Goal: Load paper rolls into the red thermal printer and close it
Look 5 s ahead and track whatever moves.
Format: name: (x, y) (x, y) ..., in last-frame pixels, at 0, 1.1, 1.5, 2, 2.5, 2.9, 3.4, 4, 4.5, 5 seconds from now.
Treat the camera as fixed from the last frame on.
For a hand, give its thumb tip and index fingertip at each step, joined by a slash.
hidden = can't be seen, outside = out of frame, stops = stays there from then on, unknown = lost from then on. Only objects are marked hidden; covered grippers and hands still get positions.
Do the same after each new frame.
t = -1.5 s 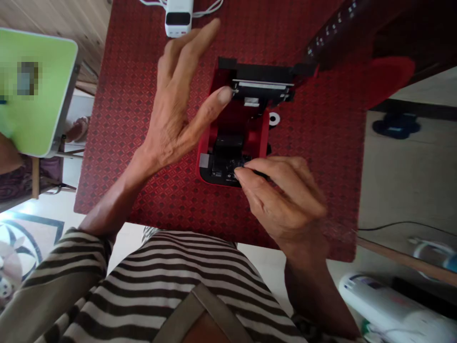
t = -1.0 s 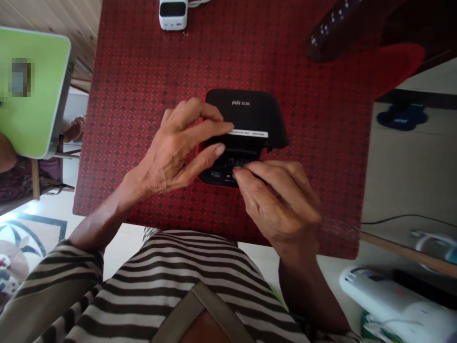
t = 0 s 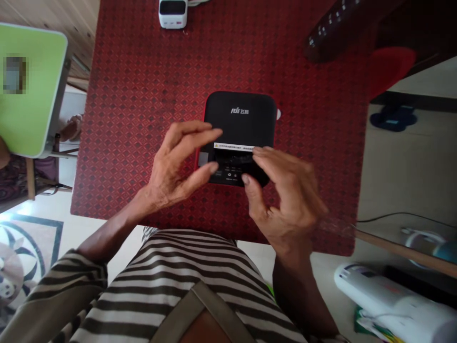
black paper roll with white ends: (229, 139) (229, 139) (229, 139) (230, 132) (231, 130) (233, 139) (283, 160) (268, 162) stops
left hand: (218, 171)/(224, 134) (203, 159)/(202, 121) (205, 155)/(198, 121) (205, 158)/(202, 126) (205, 158)/(201, 126) (205, 157)/(202, 126) (202, 156)/(200, 126) stops
right hand: (243, 172)/(245, 158) (266, 167)/(278, 141) (264, 166)/(264, 144) (227, 135)/(219, 133) (223, 132)/(217, 127) (233, 141)/(222, 140) (272, 159)/(284, 151) (250, 166)/(258, 156) (284, 142)/(295, 128) (258, 141)/(276, 119)

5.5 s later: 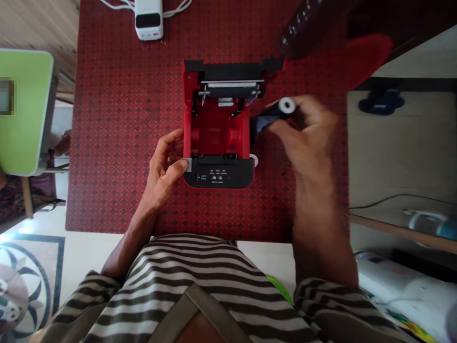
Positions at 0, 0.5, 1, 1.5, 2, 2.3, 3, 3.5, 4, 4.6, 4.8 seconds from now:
black paper roll with white ends: (283, 109) (245, 130) (214, 139) (219, 136) (217, 133) (218, 133) (210, 140) stops
left hand: (185, 162)/(183, 133) (188, 163)/(186, 137) (190, 161)/(188, 137) (191, 163)/(189, 138) (191, 164)/(188, 138) (191, 163)/(188, 137) (191, 162)/(189, 137) (190, 162)/(189, 137) (191, 162)/(188, 137) (188, 162)/(185, 135) (202, 169)/(191, 134)
right hand: (256, 114)/(264, 109) (235, 144)/(230, 131) (212, 141)/(208, 142) (216, 141)/(209, 142) (212, 137)/(207, 141) (214, 139)/(207, 142) (206, 150)/(196, 159) (207, 151)/(203, 164) (214, 156)/(206, 157) (214, 142)/(199, 151) (212, 144)/(199, 156)

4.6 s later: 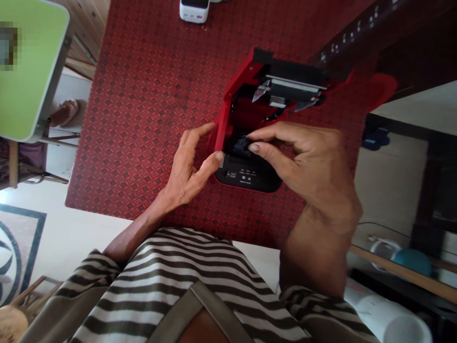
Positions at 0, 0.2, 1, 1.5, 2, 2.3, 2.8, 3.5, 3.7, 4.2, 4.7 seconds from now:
left hand: (223, 155)/(219, 127) (237, 165)/(230, 126) (233, 145)/(235, 146) (233, 161)/(246, 148) (239, 170)/(243, 177) (231, 169)/(241, 178) (228, 170)/(240, 179) (219, 147)/(219, 113) (224, 145)/(219, 115) (218, 162)/(219, 130) (218, 161)/(217, 129)
right hand: (251, 140)/(231, 146) (251, 142)/(232, 151) (244, 151)/(241, 141) (258, 161)/(243, 169) (333, 95)/(347, 22) (312, 117)/(284, 98) (275, 166)/(255, 157) (271, 170)/(253, 155) (271, 171)/(256, 155) (299, 189)/(296, 177) (273, 194)/(260, 196)

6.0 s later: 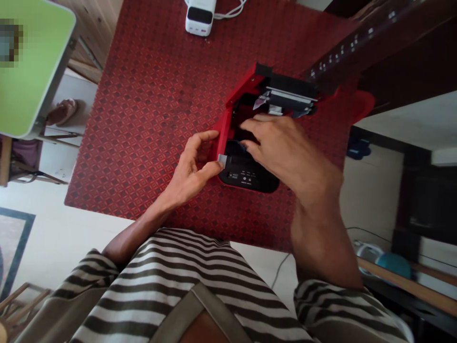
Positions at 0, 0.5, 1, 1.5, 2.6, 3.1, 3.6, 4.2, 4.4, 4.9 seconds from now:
black paper roll with white ends: hidden hidden hidden hidden (276, 169) (286, 179) (279, 172) (266, 160) (262, 159) (254, 138)
black paper roll with white ends: (245, 136) (246, 142) (282, 141) (327, 129) (285, 135) stops
left hand: (224, 165)/(219, 138) (224, 164)/(219, 138) (224, 161)/(218, 137) (224, 163)/(217, 136) (221, 166)/(218, 136) (220, 165)/(217, 136) (245, 198)/(251, 144) (236, 178)/(253, 183) (238, 179)/(249, 182) (239, 157)/(244, 163)
right hand: (239, 141)/(233, 142) (237, 146)/(234, 146) (273, 150)/(276, 138) (314, 131)/(320, 125) (262, 178)/(262, 171) (264, 180)/(272, 179) unknown

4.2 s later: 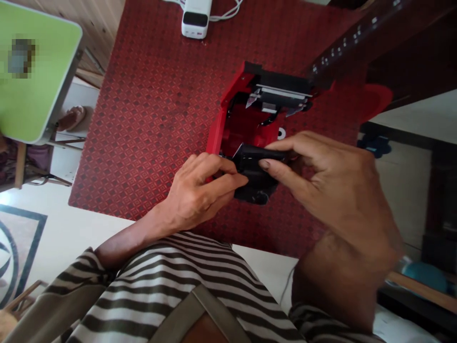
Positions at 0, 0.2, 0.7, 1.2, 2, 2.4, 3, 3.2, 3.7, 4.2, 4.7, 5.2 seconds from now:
black paper roll with white ends: (258, 158) (253, 158) (247, 138) (245, 138) stops
left hand: (229, 178)/(245, 182) (230, 178)/(242, 182) (230, 156)/(237, 162) (235, 150)/(232, 162) (238, 157)/(243, 161) (239, 167)/(246, 170) (238, 168)/(244, 173) (236, 168)/(244, 171) (234, 151)/(236, 114) (224, 148)/(220, 115) (222, 159)/(221, 126) (216, 159)/(223, 124)
right hand: (258, 160)/(255, 157) (260, 162)/(250, 155) (249, 152)/(242, 143) (238, 143)/(240, 148) (259, 164)/(243, 158) (256, 168)/(255, 175) (292, 122)/(269, 109) (273, 157)/(256, 149) (265, 166)/(248, 155) (264, 168)/(249, 158) (276, 171)/(287, 149) (287, 170)/(273, 158)

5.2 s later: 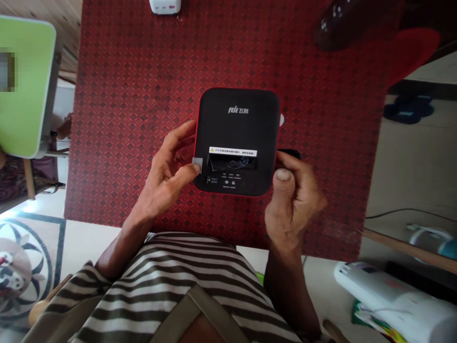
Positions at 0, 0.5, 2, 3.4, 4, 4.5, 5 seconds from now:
red and black thermal printer: (236, 141) (234, 135) (228, 135) hidden (230, 131) stops
black paper roll with white ends: (225, 140) (225, 140) (221, 131) (364, 152) (303, 177) (262, 176) (264, 177)
left hand: (198, 163)/(202, 123) (197, 163)/(201, 125) (195, 165)/(192, 132) unknown
right hand: (278, 170)/(265, 154) (287, 176)/(273, 154) (225, 132)/(210, 134) (299, 164)/(327, 156) (277, 181)/(290, 174) (252, 188)/(258, 170) (276, 136)/(275, 115)

